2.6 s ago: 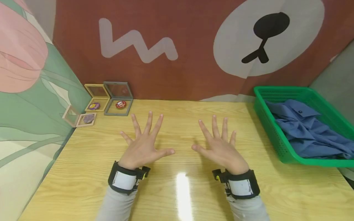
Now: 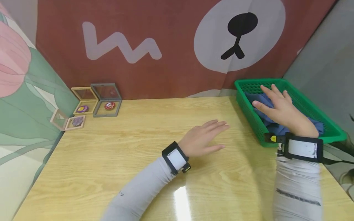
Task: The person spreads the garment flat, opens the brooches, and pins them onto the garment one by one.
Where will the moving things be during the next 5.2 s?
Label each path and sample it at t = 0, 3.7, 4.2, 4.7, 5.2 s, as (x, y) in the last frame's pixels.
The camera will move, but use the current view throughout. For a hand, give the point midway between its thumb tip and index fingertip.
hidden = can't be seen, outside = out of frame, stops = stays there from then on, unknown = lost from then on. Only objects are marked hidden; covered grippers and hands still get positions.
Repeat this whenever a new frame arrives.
blue button-up shirt: (277, 123) hidden (278, 97) (277, 78) (256, 86)
left hand: (229, 136) (256, 128) (246, 108) (250, 109) (244, 110)

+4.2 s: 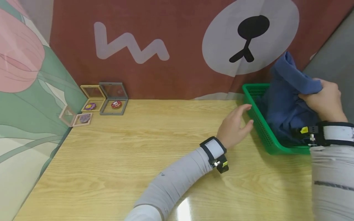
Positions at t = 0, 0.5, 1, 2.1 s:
blue button-up shirt: (289, 103) (288, 83) (266, 91) (187, 73)
left hand: (254, 113) (258, 114) (252, 115) (193, 99)
right hand: (307, 92) (313, 71) (276, 82) (200, 79)

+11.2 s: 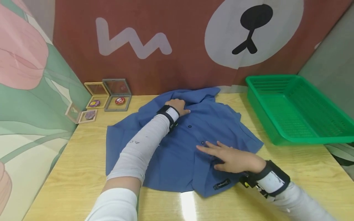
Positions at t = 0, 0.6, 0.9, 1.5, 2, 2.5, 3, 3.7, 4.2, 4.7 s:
left hand: (188, 110) (179, 99) (177, 106) (176, 107) (169, 111) (164, 113) (160, 112) (157, 113) (158, 102) (158, 112)
right hand: (208, 156) (208, 154) (208, 157) (209, 157) (212, 152) (216, 149) (219, 140) (224, 128) (215, 129) (216, 134)

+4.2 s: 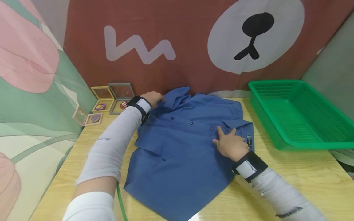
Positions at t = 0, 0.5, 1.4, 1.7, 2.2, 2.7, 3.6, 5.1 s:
blue button-up shirt: (188, 147) (190, 146) (197, 145) (201, 144) (203, 144) stops
left hand: (162, 105) (162, 115) (158, 123) (161, 128) (164, 136) (163, 128) (166, 152) (188, 171)
right hand: (218, 133) (219, 137) (223, 127) (226, 120) (225, 118) (215, 111) (212, 116) (205, 118)

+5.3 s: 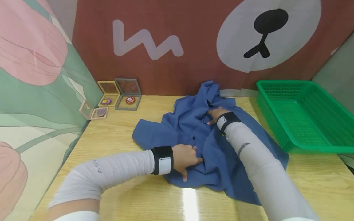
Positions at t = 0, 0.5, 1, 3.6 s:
blue button-up shirt: (209, 141) (209, 139) (206, 140) (200, 148)
left hand: (196, 172) (203, 179) (213, 181) (121, 89)
right hand: (209, 117) (205, 119) (194, 117) unknown

